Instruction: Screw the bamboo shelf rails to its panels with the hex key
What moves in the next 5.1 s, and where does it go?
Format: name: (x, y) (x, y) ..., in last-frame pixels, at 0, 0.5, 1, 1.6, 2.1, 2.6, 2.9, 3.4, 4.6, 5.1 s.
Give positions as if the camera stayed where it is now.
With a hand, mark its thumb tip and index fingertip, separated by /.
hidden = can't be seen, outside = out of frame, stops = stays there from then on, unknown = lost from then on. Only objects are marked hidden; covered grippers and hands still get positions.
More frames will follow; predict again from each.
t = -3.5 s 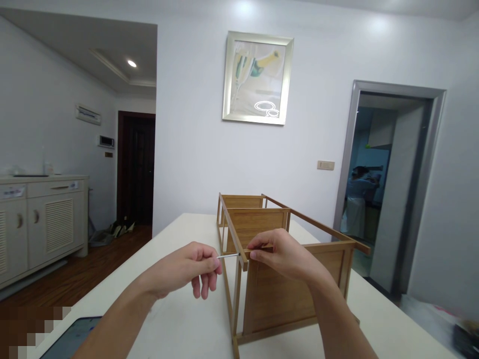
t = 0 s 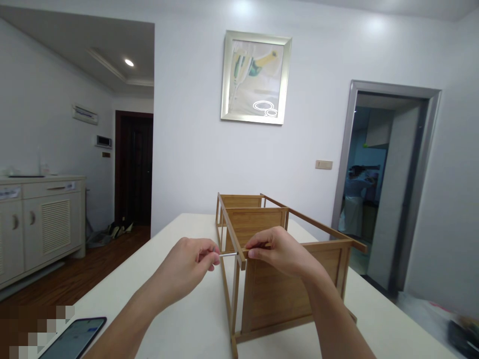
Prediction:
silver hex key: (227, 254) (226, 255) (225, 255) (224, 256) (226, 255) (227, 254) (226, 254) (226, 244) (355, 292) hidden
left hand: (217, 253)/(218, 265) (215, 254)/(213, 261) (217, 238)/(217, 265) (221, 248)/(213, 266) (227, 262)/(212, 277) (225, 260)/(217, 274) (219, 256)/(212, 271) (222, 250)/(218, 266) (241, 316)/(240, 310) (237, 296)/(226, 302)
right hand: (248, 252)/(244, 254) (248, 252)/(244, 253) (248, 252)/(243, 253) (248, 252)/(243, 254) (248, 252)/(243, 254) (248, 252)/(244, 253) (248, 251)/(244, 253) (249, 243)/(246, 240) (358, 279)/(354, 280) (340, 283)/(341, 289)

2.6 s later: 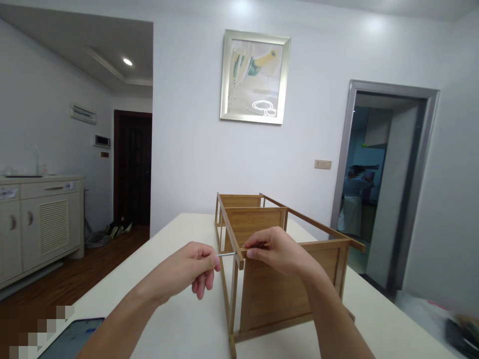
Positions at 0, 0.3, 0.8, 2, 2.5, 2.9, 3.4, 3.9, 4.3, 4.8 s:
bamboo shelf: (273, 261) (273, 261) (272, 261) (277, 258) (269, 257) (255, 253) (257, 259) (264, 267) (261, 269) (261, 264)
silver hex key: (225, 254) (225, 254) (224, 244) (354, 292) hidden hidden hidden hidden hidden hidden
left hand: (223, 260)/(215, 274) (217, 256)/(210, 271) (220, 250)/(217, 266) (240, 315)/(239, 310) (236, 296)/(225, 302) (214, 280)/(204, 283) (204, 277)/(197, 273) unknown
right hand: (246, 252)/(242, 253) (246, 251)/(242, 253) (248, 243)/(245, 240) (356, 279)/(353, 280) (339, 283)/(340, 289) (323, 283)/(323, 293) (315, 303)/(319, 314) (309, 343)/outside (285, 357)/outside outside

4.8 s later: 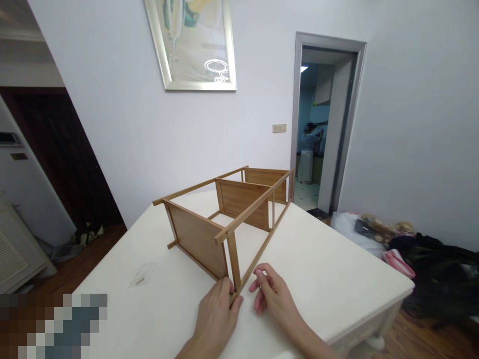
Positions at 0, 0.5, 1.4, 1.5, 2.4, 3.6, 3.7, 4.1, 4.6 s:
silver hex key: hidden (246, 284) (241, 288) (241, 288) (236, 291) stops
left hand: (235, 294)/(235, 290) (227, 291)/(231, 288) (217, 279)/(212, 281) (216, 278)/(213, 279) (221, 280)/(222, 280) (227, 284)/(227, 281) stops
right hand: (257, 268)/(253, 275) (250, 283)/(246, 288) (247, 289)/(242, 292) (246, 289)/(242, 291) (245, 294)/(244, 302) (245, 296)/(242, 304) (245, 297)/(242, 305) (244, 300)/(240, 306) (239, 289)/(243, 292)

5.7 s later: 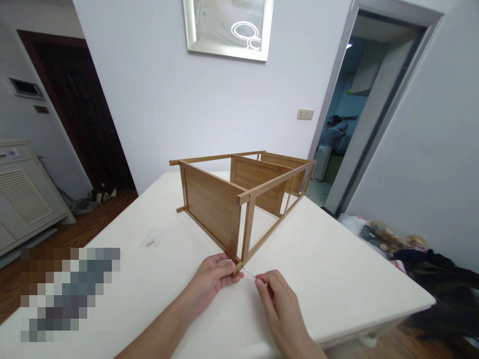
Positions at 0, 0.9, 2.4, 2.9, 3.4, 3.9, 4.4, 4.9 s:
right hand: (260, 279)/(255, 283) (262, 283)/(261, 276) (255, 274)/(256, 278) (254, 288)/(255, 282) (258, 290)/(252, 281) (260, 266)/(260, 289) (260, 273)/(261, 274) (265, 283)/(256, 272)

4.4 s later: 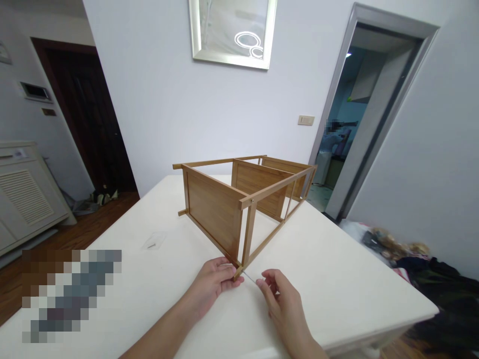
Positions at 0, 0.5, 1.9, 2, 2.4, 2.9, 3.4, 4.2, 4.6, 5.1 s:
silver hex key: (251, 278) (252, 279) (246, 282) (246, 283) (248, 288) (248, 295) (246, 292) (262, 265) (262, 234) (256, 229)
left hand: (238, 266)/(235, 264) (238, 265)/(235, 262) (242, 271)/(228, 270) (240, 272)/(228, 272) (232, 279)/(237, 284) (231, 283)/(237, 286) (229, 278)/(233, 283) (230, 251)/(224, 238) (242, 227)/(243, 204) (240, 223)/(241, 207)
right hand: (260, 278)/(261, 278) (265, 288)/(256, 277) (258, 289)/(253, 296) (257, 290)/(254, 297) (259, 297)/(255, 304) (260, 302)/(255, 307) (260, 298)/(259, 307) (272, 269)/(268, 270) (277, 245)/(273, 240) (269, 239)/(263, 234)

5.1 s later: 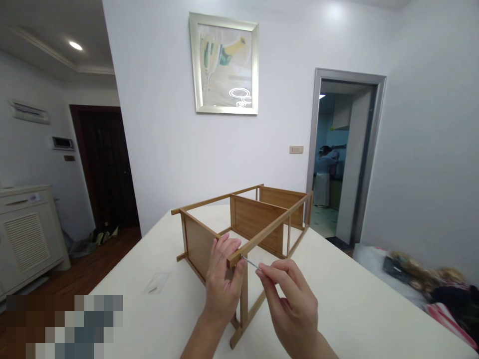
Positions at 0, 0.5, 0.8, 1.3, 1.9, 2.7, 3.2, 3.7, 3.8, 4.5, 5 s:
right hand: (266, 273)/(259, 269) (268, 277)/(257, 266) (273, 278)/(257, 265) (262, 271)/(252, 261) (266, 282)/(253, 266) (260, 254)/(257, 254) (263, 275)/(257, 271) (254, 267)/(253, 266) (254, 265)/(252, 267) (258, 280)/(253, 268) (254, 278)/(251, 272)

